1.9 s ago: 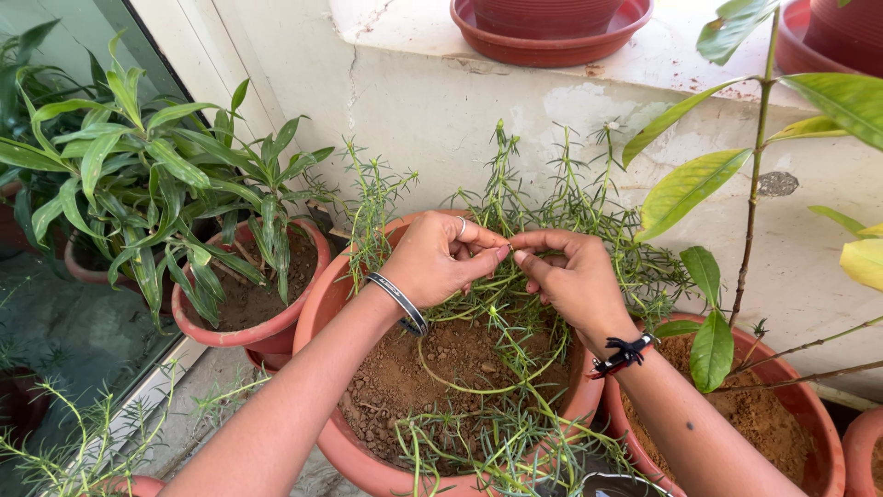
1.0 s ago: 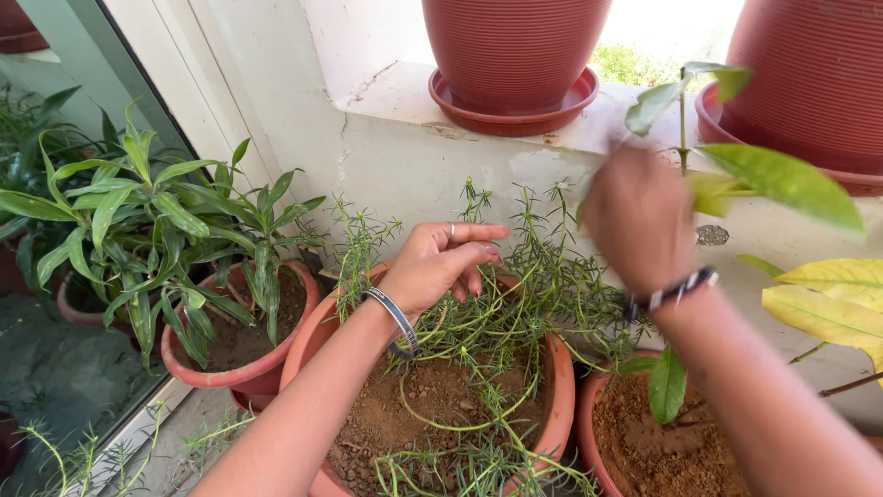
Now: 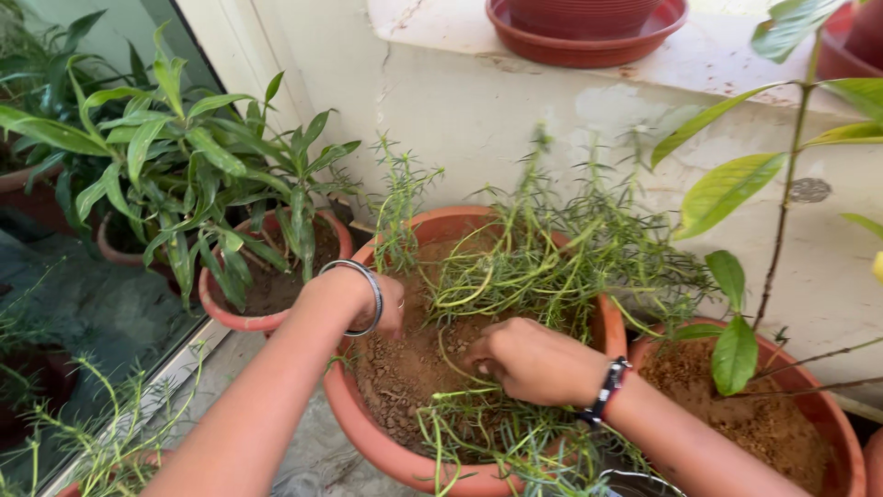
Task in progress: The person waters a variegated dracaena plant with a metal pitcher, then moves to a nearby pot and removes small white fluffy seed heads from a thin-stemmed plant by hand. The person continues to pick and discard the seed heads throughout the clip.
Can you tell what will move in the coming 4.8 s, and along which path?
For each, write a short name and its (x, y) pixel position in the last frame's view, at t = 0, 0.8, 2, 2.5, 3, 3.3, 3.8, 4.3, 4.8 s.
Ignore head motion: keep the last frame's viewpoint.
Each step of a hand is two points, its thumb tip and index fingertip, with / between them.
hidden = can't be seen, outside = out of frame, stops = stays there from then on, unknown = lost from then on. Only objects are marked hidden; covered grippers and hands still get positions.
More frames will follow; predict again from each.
left hand: (390, 338)/(385, 324) (423, 324)/(415, 314) (439, 322)/(414, 304) (448, 348)/(420, 359) (446, 369)/(430, 375) (467, 377)/(440, 370) (485, 430)/(485, 397) (491, 335)/(479, 317) (414, 343)/(426, 331)
right hand: (491, 371)/(468, 365) (494, 356)/(458, 327) (511, 351)/(472, 317) (475, 333)/(464, 323) (495, 330)/(490, 325) (508, 359)/(495, 346) (547, 343)/(517, 325) (564, 315)/(544, 288) (544, 375)/(549, 365)

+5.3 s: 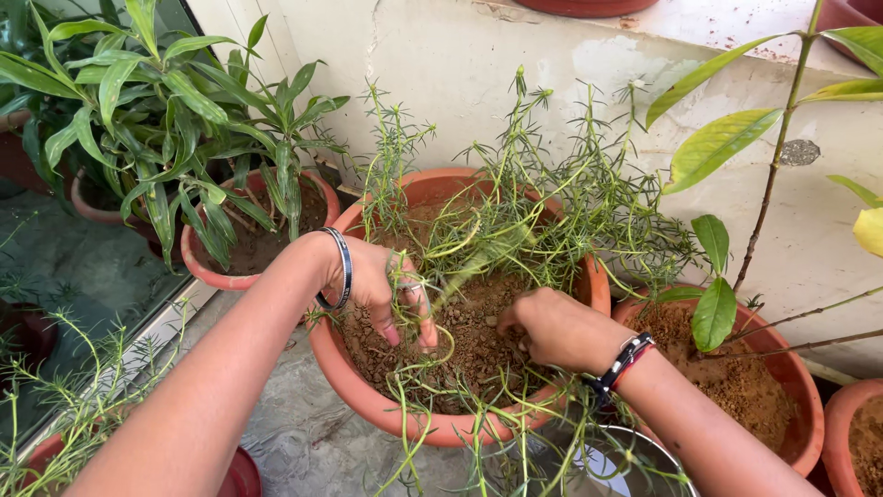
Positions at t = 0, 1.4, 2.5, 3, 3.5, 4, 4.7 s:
small seed head: hidden hidden (498, 268) (528, 248) (527, 252) (510, 262) (508, 258)
left hand: (384, 346)/(426, 338) (409, 306)/(427, 307) (421, 308)/(454, 310) (475, 292)/(465, 304) (476, 302)/(464, 304) (468, 305)/(485, 295) (493, 252)/(486, 247)
right hand: (536, 342)/(508, 336) (474, 291)/(477, 297) (502, 267)/(493, 272) (537, 251)/(520, 246) (534, 252)/(523, 263) (516, 269)/(499, 256) (521, 271)/(513, 261)

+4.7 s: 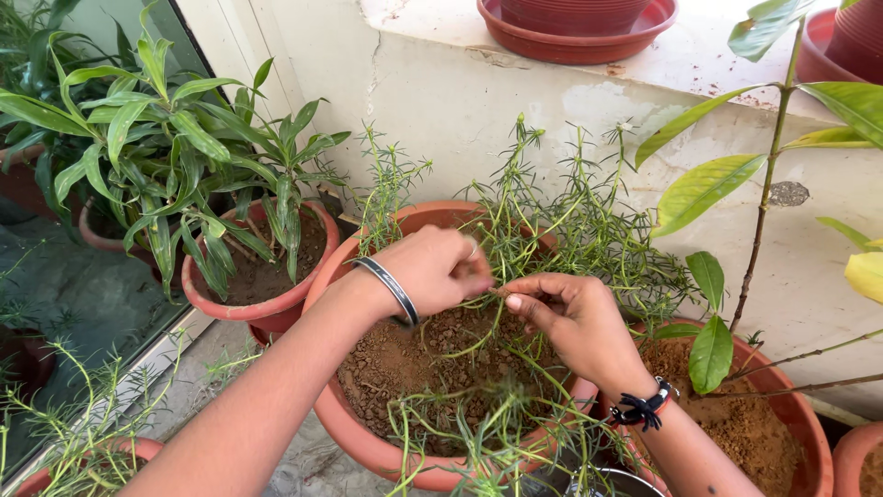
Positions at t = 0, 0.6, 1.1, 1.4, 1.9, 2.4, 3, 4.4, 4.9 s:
small seed head: (499, 293) (518, 288) (519, 286) (514, 289) (514, 286) (518, 285) (519, 272) hidden hidden
left hand: (484, 287)/(478, 281) (527, 267)/(504, 289) (528, 258)/(504, 299) (520, 266)/(490, 291) (520, 261)/(488, 287) (519, 259)/(490, 290) (522, 250)/(491, 281) (668, 89)/(667, 84) (546, 162)/(546, 169)
right hand: (512, 306)/(505, 295) (526, 297)/(524, 292) (530, 299)/(526, 289) (528, 304)/(525, 287) (518, 315)/(526, 285) (528, 300)/(530, 283) (526, 298)/(531, 267) outside (609, 118)/(584, 119)

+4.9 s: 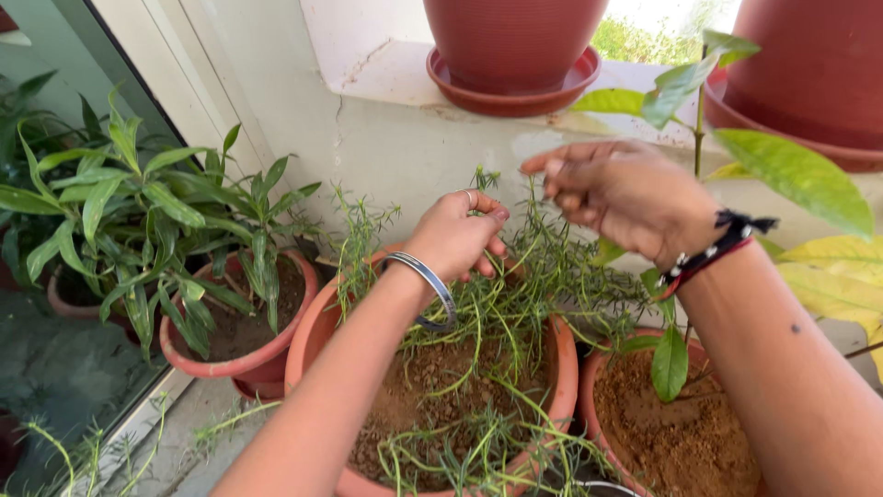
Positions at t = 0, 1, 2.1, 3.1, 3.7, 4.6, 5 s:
small seed head: hidden hidden hidden hidden (514, 354) (548, 295) (579, 260)
left hand: (503, 214)/(504, 219) (486, 428)/(492, 378) (455, 430)/(483, 402) (448, 443)/(479, 424) (451, 408)/(442, 401) (539, 315)/(534, 301) (574, 279)/(571, 265)
right hand: (552, 175)/(532, 175) (529, 368)/(517, 350) (517, 363)/(486, 365) (518, 393)/(511, 375) (522, 354)/(514, 361) (565, 294)/(559, 297) (593, 258)/(590, 265)

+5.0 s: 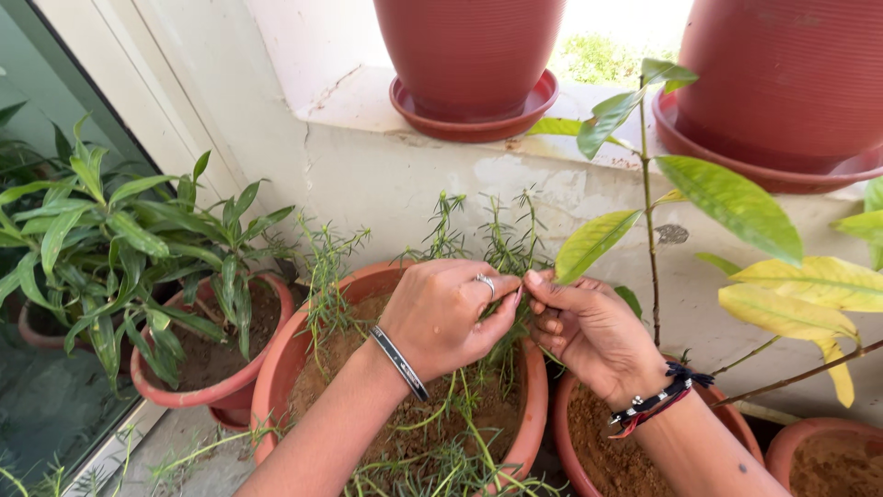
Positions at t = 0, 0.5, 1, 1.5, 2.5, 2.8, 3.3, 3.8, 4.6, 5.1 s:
left hand: (514, 300)/(513, 286) (598, 64)/(596, 47) (449, 228)/(449, 218) (374, 356)/(358, 372) (375, 380)/(401, 339) (380, 380)/(402, 338) (405, 376)/(407, 348) (408, 373)/(412, 350) (401, 374)/(409, 359) (376, 388)/(369, 398)
right hand: (539, 277)/(537, 284) (545, 265)/(534, 275) (514, 331)/(509, 327) (474, 375)/(464, 363) (470, 370)/(469, 367) (498, 393)/(461, 360) (497, 389)/(466, 369) (489, 389)/(465, 378) (486, 371)/(460, 352) (445, 397)/(441, 376)

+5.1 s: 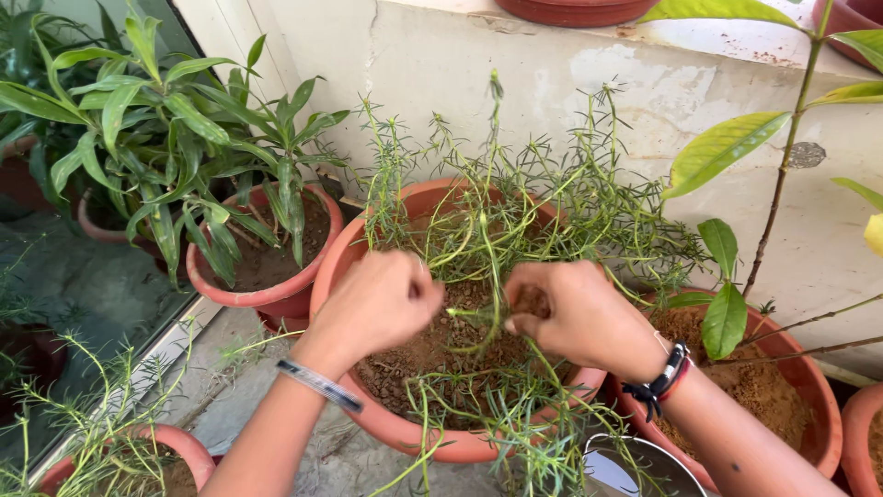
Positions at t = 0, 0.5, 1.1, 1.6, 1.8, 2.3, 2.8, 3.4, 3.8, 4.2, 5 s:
left hand: (438, 306)/(427, 316) (473, 350)/(473, 324) (439, 261)/(429, 265) (457, 284)/(451, 265) (457, 282)/(449, 265) (453, 333)/(462, 314) (434, 362)/(448, 358) (446, 345)/(452, 341) (443, 332)/(452, 325) (449, 329)/(461, 321) (483, 325)/(487, 320)
right hand: (514, 322)/(509, 301) (522, 354)/(500, 353) (504, 345)/(490, 332) (492, 300)/(480, 301) (491, 300)/(483, 301) (487, 304)/(490, 308) (483, 326)/(475, 321) (503, 333)/(476, 324) (517, 344)/(479, 323) (505, 342)/(486, 335) (505, 304)/(496, 301)

